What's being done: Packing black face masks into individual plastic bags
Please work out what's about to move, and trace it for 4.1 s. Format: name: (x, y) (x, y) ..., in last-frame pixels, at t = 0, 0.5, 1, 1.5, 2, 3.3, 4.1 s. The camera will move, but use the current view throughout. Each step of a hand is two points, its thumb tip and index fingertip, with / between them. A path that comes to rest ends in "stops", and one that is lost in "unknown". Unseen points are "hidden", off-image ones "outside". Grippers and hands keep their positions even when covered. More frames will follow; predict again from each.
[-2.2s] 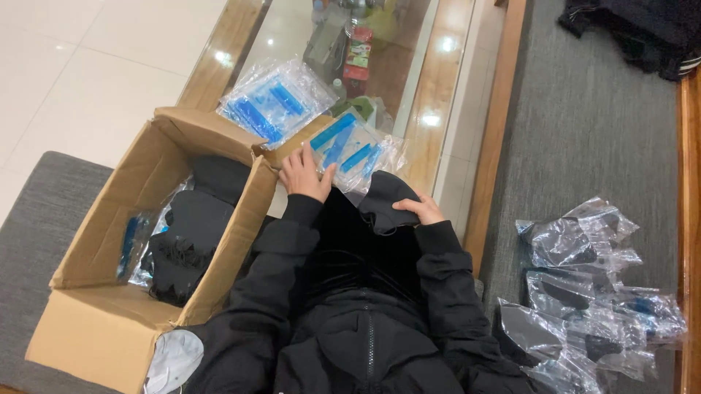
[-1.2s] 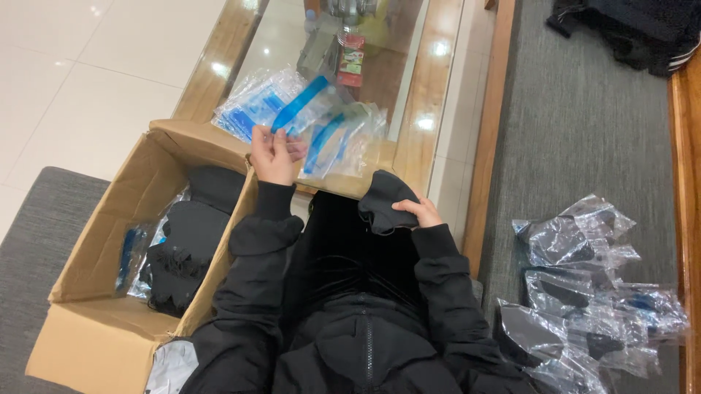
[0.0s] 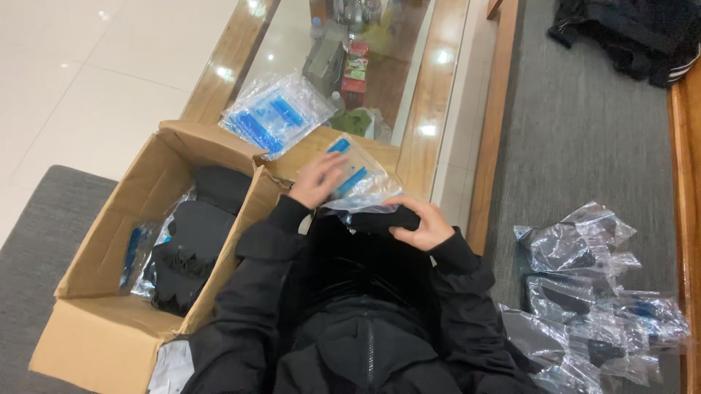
stack of black face masks: (383, 220) (407, 240) (482, 228) (480, 229) (463, 229) (416, 243) (402, 226)
clear plastic bag with blue stripe: (366, 188) (386, 202) (490, 192) (478, 191) (457, 192) (355, 155) (369, 175)
clear plastic bags with blue stripes: (348, 164) (353, 168) (360, 177) (363, 174) (296, 129) (289, 132) (289, 132)
left hand: (338, 172)/(348, 158) (352, 184)/(353, 167) (356, 210)/(348, 167) (335, 167)/(357, 145) (288, 142)/(296, 115) (345, 182)/(330, 165) (345, 203)/(311, 194)
right hand: (388, 230)/(381, 201) (414, 247)/(418, 224) (476, 245)/(501, 216) (478, 245)/(498, 210) (465, 245)/(479, 220) (424, 256)/(424, 202) (407, 233)/(409, 213)

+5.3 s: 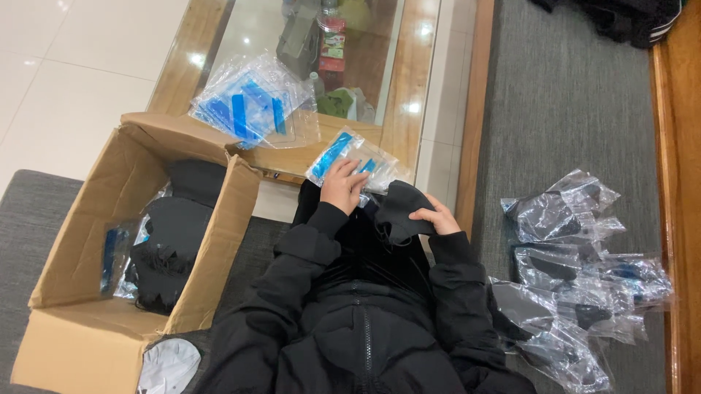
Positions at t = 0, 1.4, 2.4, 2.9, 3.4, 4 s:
clear plastic bag with blue stripe: (356, 166) (347, 211) (353, 219) (361, 195) (353, 189) (362, 166)
left hand: (366, 181)/(369, 174) (337, 181)/(342, 172) (379, 192)/(367, 189) (375, 191)/(377, 185) (382, 193)/(399, 166) (382, 198)/(390, 179)
right hand: (410, 216)/(412, 197) (398, 232)/(396, 211) (407, 216)/(413, 206) (411, 211)/(427, 190) (407, 218)/(416, 190) (398, 221)/(412, 192)

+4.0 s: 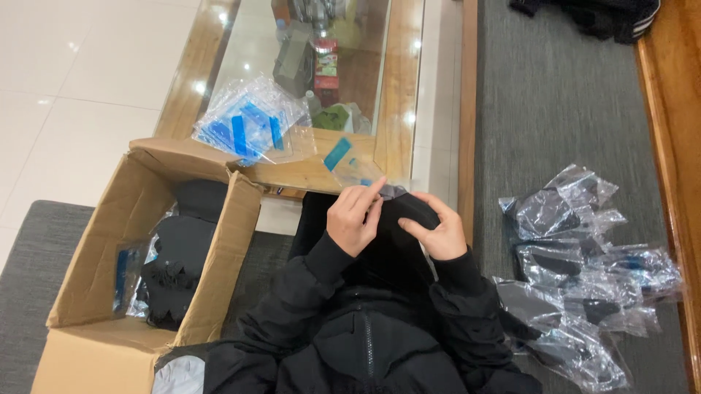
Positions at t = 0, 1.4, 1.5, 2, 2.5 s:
stack of black face masks: (410, 216) (397, 207) (401, 209) (391, 222) (395, 212)
clear plastic bag with blue stripe: (359, 171) (372, 178) (377, 174) (365, 186) (358, 185)
left hand: (380, 198)/(385, 179) (408, 240)/(404, 208) (383, 227)/(373, 202) (373, 219)/(361, 189) (373, 220)/(367, 200)
right hand: (397, 221)/(409, 193) (411, 203)/(415, 188) (417, 202)/(420, 192) (411, 202)/(409, 198) (410, 210)/(413, 194)

